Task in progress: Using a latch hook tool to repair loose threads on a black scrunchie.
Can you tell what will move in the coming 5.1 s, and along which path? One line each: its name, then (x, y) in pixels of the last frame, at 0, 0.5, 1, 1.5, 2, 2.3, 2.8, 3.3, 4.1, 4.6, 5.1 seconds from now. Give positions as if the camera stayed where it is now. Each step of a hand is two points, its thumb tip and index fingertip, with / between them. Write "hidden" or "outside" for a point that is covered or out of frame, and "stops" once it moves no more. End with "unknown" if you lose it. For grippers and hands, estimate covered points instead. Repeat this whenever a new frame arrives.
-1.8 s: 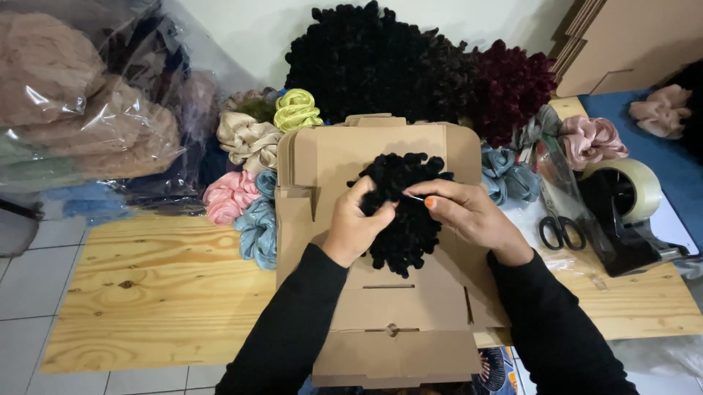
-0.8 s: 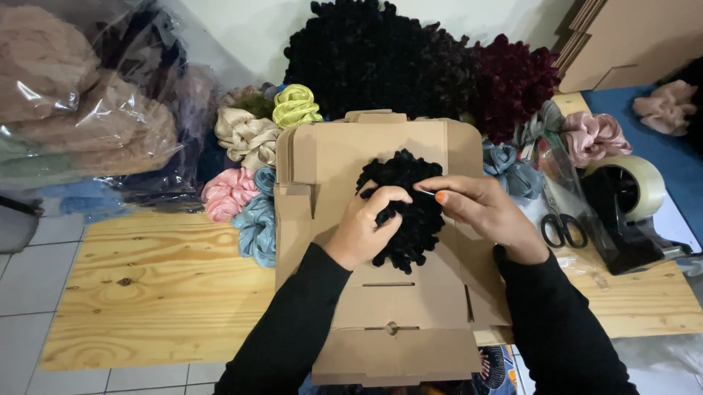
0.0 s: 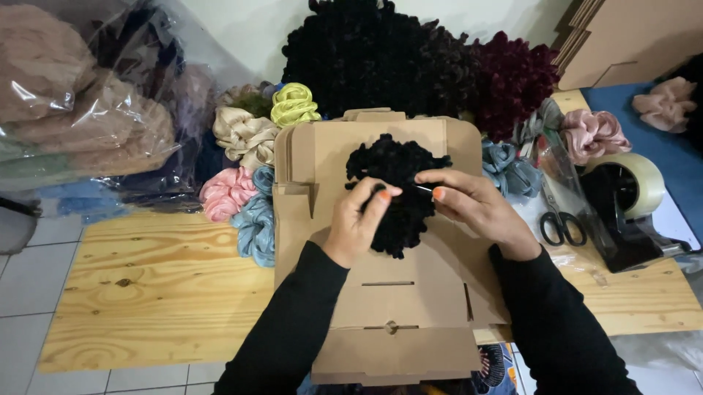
small metal latch hook: (425, 189) (417, 197) (417, 199) (410, 209) (419, 195) (417, 196) (436, 184) (422, 193) (418, 202) (428, 189) (422, 192)
left hand: (385, 194)/(394, 193) (400, 205)/(378, 175) (394, 200)/(373, 171) (397, 204)/(386, 177) (393, 204)/(383, 178) (391, 203)/(380, 177) (401, 208)/(405, 189) (398, 212)/(405, 211) (398, 193)/(388, 189) (394, 199)/(383, 190) (395, 201)/(395, 181)
right hand: (440, 191)/(416, 178) (430, 198)/(406, 187) (431, 198)/(411, 190) (420, 209)/(401, 191) (431, 197)/(410, 193) (424, 197)/(408, 193) (448, 187)/(429, 182) (433, 195)/(416, 191) (427, 199)/(405, 192) (440, 191)/(418, 178) (432, 196)/(412, 186)

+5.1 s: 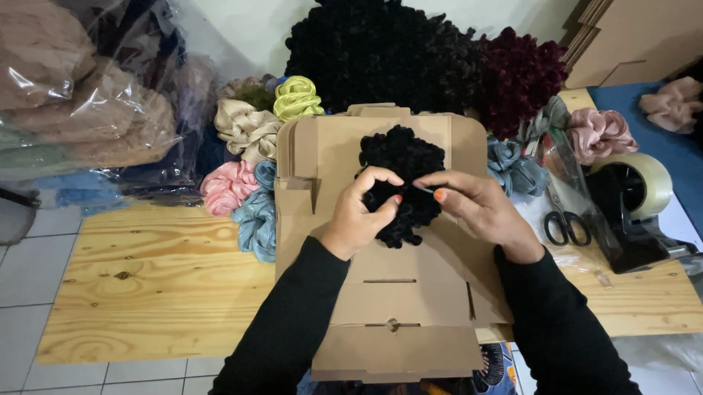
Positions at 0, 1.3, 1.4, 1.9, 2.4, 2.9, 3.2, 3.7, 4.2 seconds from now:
small metal latch hook: (427, 190) (419, 209) (434, 199) (428, 192) (439, 189) (439, 187) (441, 182) (436, 184) (434, 185)
left hand: (399, 198)/(400, 178) (392, 185)/(389, 185) (397, 194)/(386, 188) (398, 205)/(393, 192) (391, 201)/(378, 177) (398, 204)/(397, 177) (403, 214)/(408, 194) (405, 214)/(411, 194) (404, 213)/(402, 195)
right hand: (438, 193)/(417, 183) (427, 207)/(408, 202) (444, 203)/(423, 198) (436, 195)/(419, 184) (447, 192)/(430, 189) (455, 192)/(434, 178) (455, 186)/(431, 176) (447, 186)/(424, 181) (446, 186)/(427, 179)

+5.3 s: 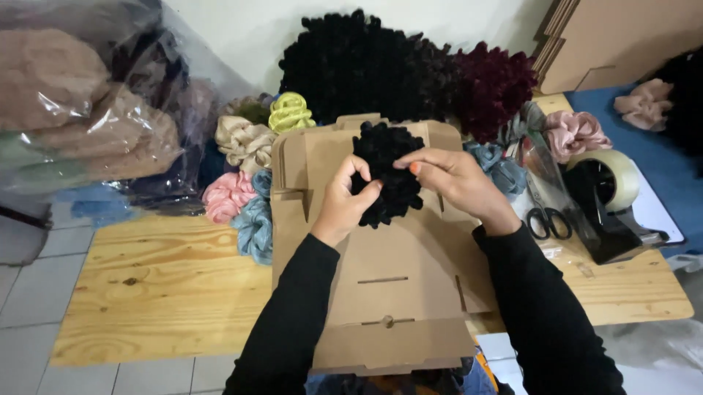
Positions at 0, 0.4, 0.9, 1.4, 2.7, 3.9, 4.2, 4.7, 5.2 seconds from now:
black ruffled scrunchie: (388, 172) (379, 179) (378, 183) (380, 182) (381, 182) (378, 190) stops
small metal latch hook: (405, 166) (414, 167) (400, 185) (409, 179) (401, 179) (388, 205) (402, 187) (397, 182) (405, 178)
left hand: (375, 181)/(363, 177) (358, 188)/(351, 180) (372, 190)/(365, 185) (369, 189)/(361, 184) (367, 191)/(362, 197) (378, 185)/(360, 191) (376, 195)/(367, 185) (373, 198)/(365, 186) (361, 191)/(363, 155)
right hand: (412, 162)/(395, 160) (426, 173)/(407, 159) (409, 185)/(392, 180) (421, 182)/(401, 178) (417, 183)/(398, 172) (396, 203)/(377, 183) (414, 189)/(394, 183) (407, 185)/(389, 178) (416, 180)/(400, 172)

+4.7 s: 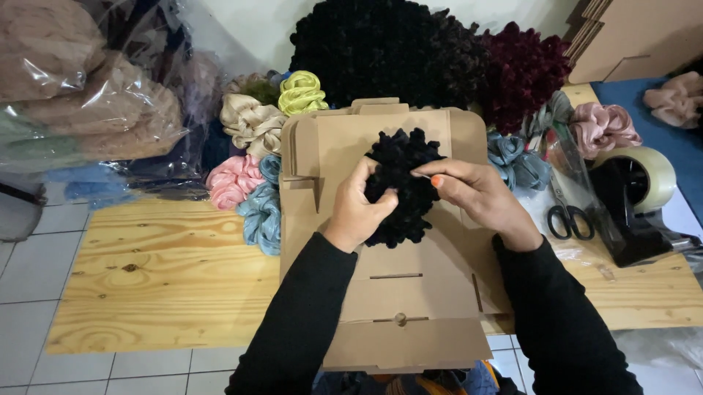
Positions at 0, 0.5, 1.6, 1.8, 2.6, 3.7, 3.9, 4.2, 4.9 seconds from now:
small metal latch hook: (424, 176) (430, 172) (429, 194) (433, 190) (415, 209) (429, 190) (421, 197) (424, 194) (422, 183)
left hand: (393, 191)/(385, 178) (382, 183)/(386, 144) (370, 181)/(376, 135) (370, 181)/(376, 137) (374, 168)/(372, 139) (393, 186)/(395, 149) (394, 184)/(389, 152) (396, 185)/(387, 171) (397, 184)/(386, 164)
right hand: (435, 180)/(415, 171) (443, 175)/(425, 164) (441, 192)/(418, 179) (445, 190)/(419, 181) (427, 208)/(403, 188) (445, 192)/(423, 175) (433, 196)/(412, 175) (437, 196)/(415, 184) (432, 183)/(418, 176)

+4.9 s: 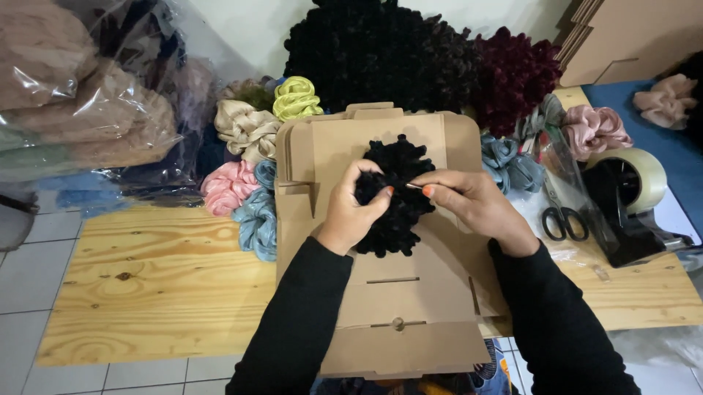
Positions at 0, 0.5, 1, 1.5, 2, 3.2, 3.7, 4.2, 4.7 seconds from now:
small metal latch hook: (415, 187) (421, 183) (415, 196) (418, 189) (428, 183) (432, 180) (414, 192) (419, 188) (404, 212)
left hand: (391, 187)/(379, 169) (383, 182)/(373, 165) (390, 183)/(373, 183) (382, 189)/(369, 183) (388, 205)/(378, 194) (371, 180)/(356, 192) (408, 210)/(377, 165) (373, 168)/(378, 155) (362, 174)/(365, 165)
right hand: (425, 187)/(411, 180) (432, 186)/(412, 180) (424, 196)/(404, 182) (431, 189)/(407, 183) (437, 186)/(418, 181) (443, 182)/(422, 179) (426, 193)/(402, 178) (432, 188)/(409, 182) (416, 210)/(393, 189)

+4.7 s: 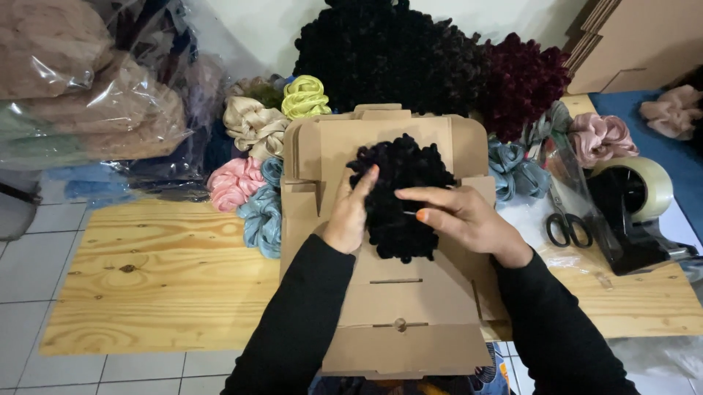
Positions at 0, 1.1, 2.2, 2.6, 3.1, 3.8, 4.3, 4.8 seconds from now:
small metal latch hook: (411, 213) (414, 204) (422, 190) (421, 198) (424, 187) (416, 197) (416, 193) (431, 185)
left hand: (369, 175)/(372, 165) (374, 167)/(377, 160) (401, 192)/(393, 177) (389, 173)/(392, 168) (410, 204)/(404, 173) (392, 184)/(394, 178) (390, 180)/(395, 175) (398, 190)/(389, 167)
right hand: (423, 211)/(400, 190) (427, 203)/(403, 185) (437, 191)/(415, 173) (436, 200)/(415, 181) (438, 192)/(419, 171) (429, 198)/(411, 189) (428, 191)/(412, 192) (445, 189)/(423, 179)

